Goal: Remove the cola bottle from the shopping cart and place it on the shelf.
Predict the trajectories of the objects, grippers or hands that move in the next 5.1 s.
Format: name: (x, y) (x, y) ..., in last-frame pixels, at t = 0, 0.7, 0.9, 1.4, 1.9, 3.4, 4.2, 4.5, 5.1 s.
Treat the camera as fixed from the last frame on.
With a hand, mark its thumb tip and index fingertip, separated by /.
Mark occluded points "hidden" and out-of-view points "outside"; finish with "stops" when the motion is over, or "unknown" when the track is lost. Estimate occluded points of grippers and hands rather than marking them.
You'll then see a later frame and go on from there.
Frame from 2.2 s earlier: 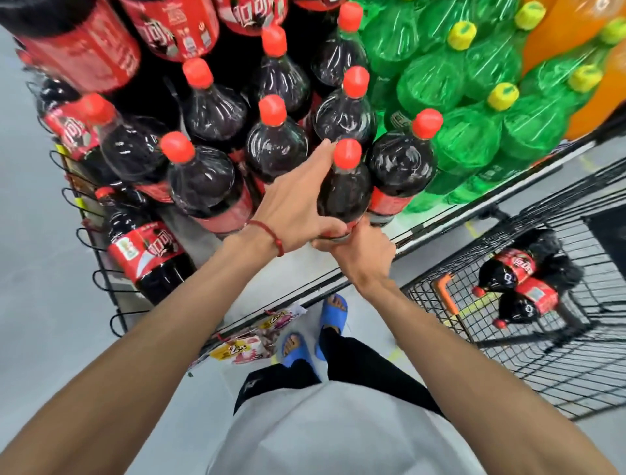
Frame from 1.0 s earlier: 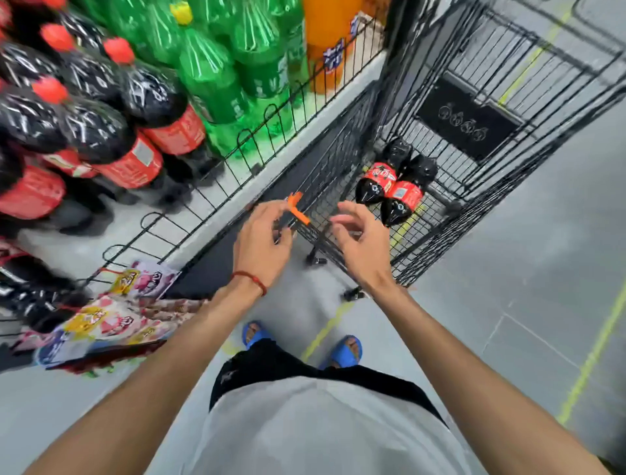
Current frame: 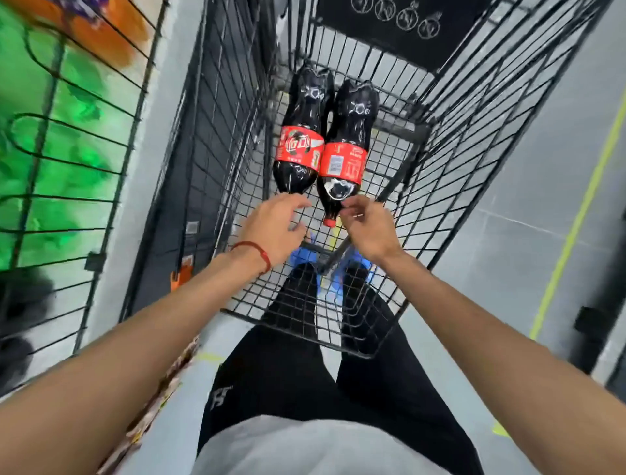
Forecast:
cola bottle with red cap: (346, 152) (346, 149) (342, 152) (325, 172) (341, 141) (333, 165) (205, 452) outside outside
left hand: (301, 223)/(310, 204) (349, 207)/(319, 189) (329, 211)/(308, 188) (284, 213)/(283, 177) (316, 147)/(300, 121) (360, 150)/(305, 96) outside unknown
right hand: (347, 213)/(343, 205) (351, 204)/(359, 182) (359, 202)/(362, 164) (359, 186)/(337, 134) (354, 175)/(363, 126) (333, 241)/(364, 187) outside/(274, 400) outside outside

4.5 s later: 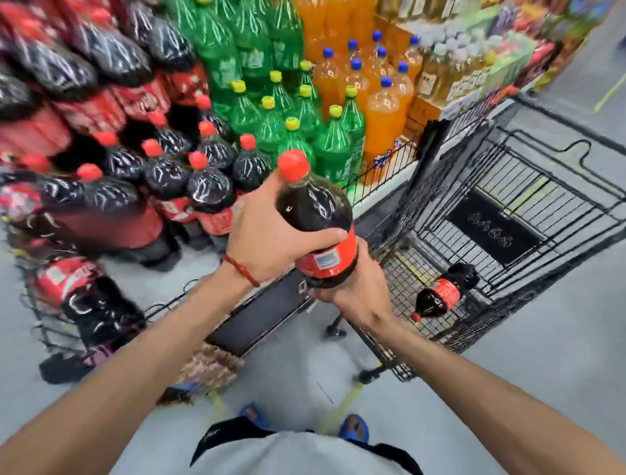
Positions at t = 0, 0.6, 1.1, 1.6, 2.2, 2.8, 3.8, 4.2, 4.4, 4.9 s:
cola bottle with red cap: (319, 230) (161, 210) (169, 218) (180, 223) (186, 225) (175, 237) stops
left hand: (347, 229)/(314, 176) (141, 201)/(104, 151) (159, 203)/(131, 173) (169, 210)/(143, 181) (172, 232)/(134, 180) (164, 276)/(138, 235) (391, 327)/(402, 311) (417, 292)/(427, 282) (414, 275)/(423, 269) (402, 289)/(398, 276)
right hand: (309, 292)/(343, 238) (154, 269)/(191, 221) (160, 265)/(194, 235) (179, 262)/(206, 246) (196, 261)/(208, 249) (199, 260)/(202, 246) (433, 326)/(433, 318) (457, 304)/(457, 299) (452, 289)/(452, 285) (427, 290)/(425, 286)

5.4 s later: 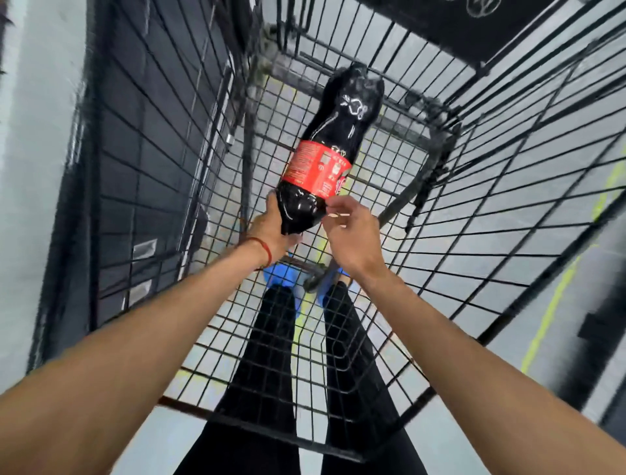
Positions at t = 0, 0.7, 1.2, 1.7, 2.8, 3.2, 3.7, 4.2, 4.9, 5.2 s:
cola bottle with red cap: (325, 157) (283, 199) (293, 207) (288, 214) (308, 382) outside hidden hidden hidden outside
left hand: (298, 238)/(277, 193) (233, 255)/(235, 207) (230, 215)/(216, 157) (269, 195)/(225, 166) (323, 411)/(214, 315) unknown
right hand: (328, 214)/(326, 202) (329, 208)/(298, 136) (328, 248)/(329, 178) (318, 269)/(340, 193) (306, 458)/(359, 352) outside unknown

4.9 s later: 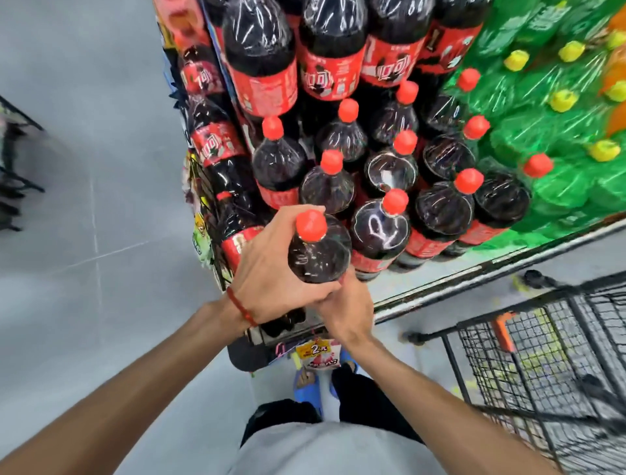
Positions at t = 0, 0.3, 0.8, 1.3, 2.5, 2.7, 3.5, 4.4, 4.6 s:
cola bottle with red cap: (319, 253) (325, 257) (323, 255) (319, 261) (323, 269) (323, 271) (323, 269) stops
left hand: (339, 284)/(319, 210) (340, 283)/(329, 217) (330, 274)/(323, 215) (333, 263)/(320, 218) (360, 253)/(287, 219) (360, 256)/(291, 219) (366, 260)/(305, 230) (358, 254)/(309, 228) (359, 254)/(307, 226)
right hand: (302, 294)/(333, 259) (325, 298)/(341, 277) (332, 291)/(345, 283) (375, 282)/(375, 284) (370, 235)/(392, 215) (363, 233)/(396, 213) (374, 246)/(387, 205) (362, 241)/(389, 206) (380, 247)/(383, 201)

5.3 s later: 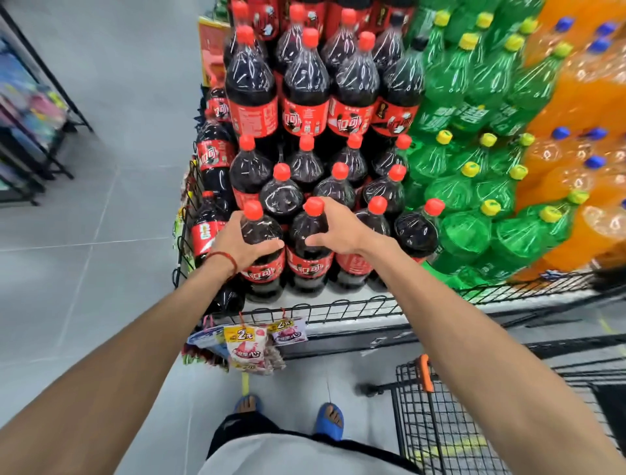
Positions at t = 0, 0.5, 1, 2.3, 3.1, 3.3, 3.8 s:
left hand: (282, 245)/(252, 218) (287, 239)/(250, 203) (406, 220)/(383, 200) (396, 248)/(371, 216) (388, 243)/(369, 213) (377, 247)/(374, 209) (385, 245)/(367, 213)
right hand: (306, 243)/(313, 204) (335, 240)/(332, 214) (433, 222)/(451, 202) (404, 227)/(433, 213) (405, 230)/(427, 212) stops

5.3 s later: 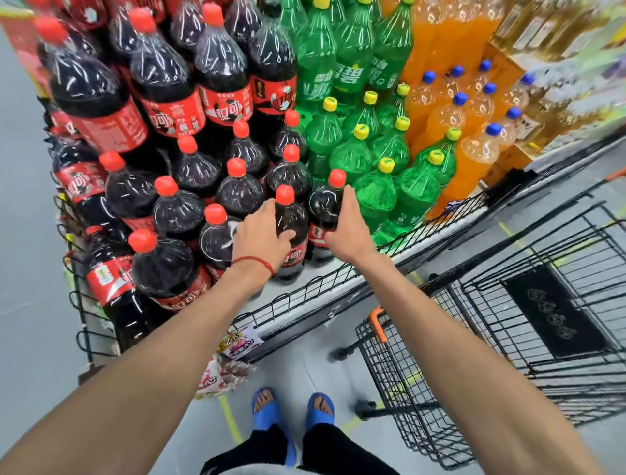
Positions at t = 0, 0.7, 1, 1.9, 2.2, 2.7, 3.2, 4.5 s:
cola bottle with red cap: (98, 108) (98, 108) (98, 108) (96, 99) (96, 99) (100, 95) (99, 103) (99, 104)
left hand: (292, 230)/(275, 211) (279, 229)/(267, 205) (197, 173)/(207, 161) (100, 82)/(63, 46) (100, 79)/(62, 48) (112, 67)/(57, 51) (101, 69)/(67, 53) (107, 86)/(66, 45)
right hand: (316, 224)/(339, 196) (326, 206)/(308, 186) (256, 158)/(236, 143) (124, 55)/(151, 39) (133, 64)/(144, 41) (123, 61)/(156, 44) (133, 68)/(144, 35) (127, 65)/(145, 41)

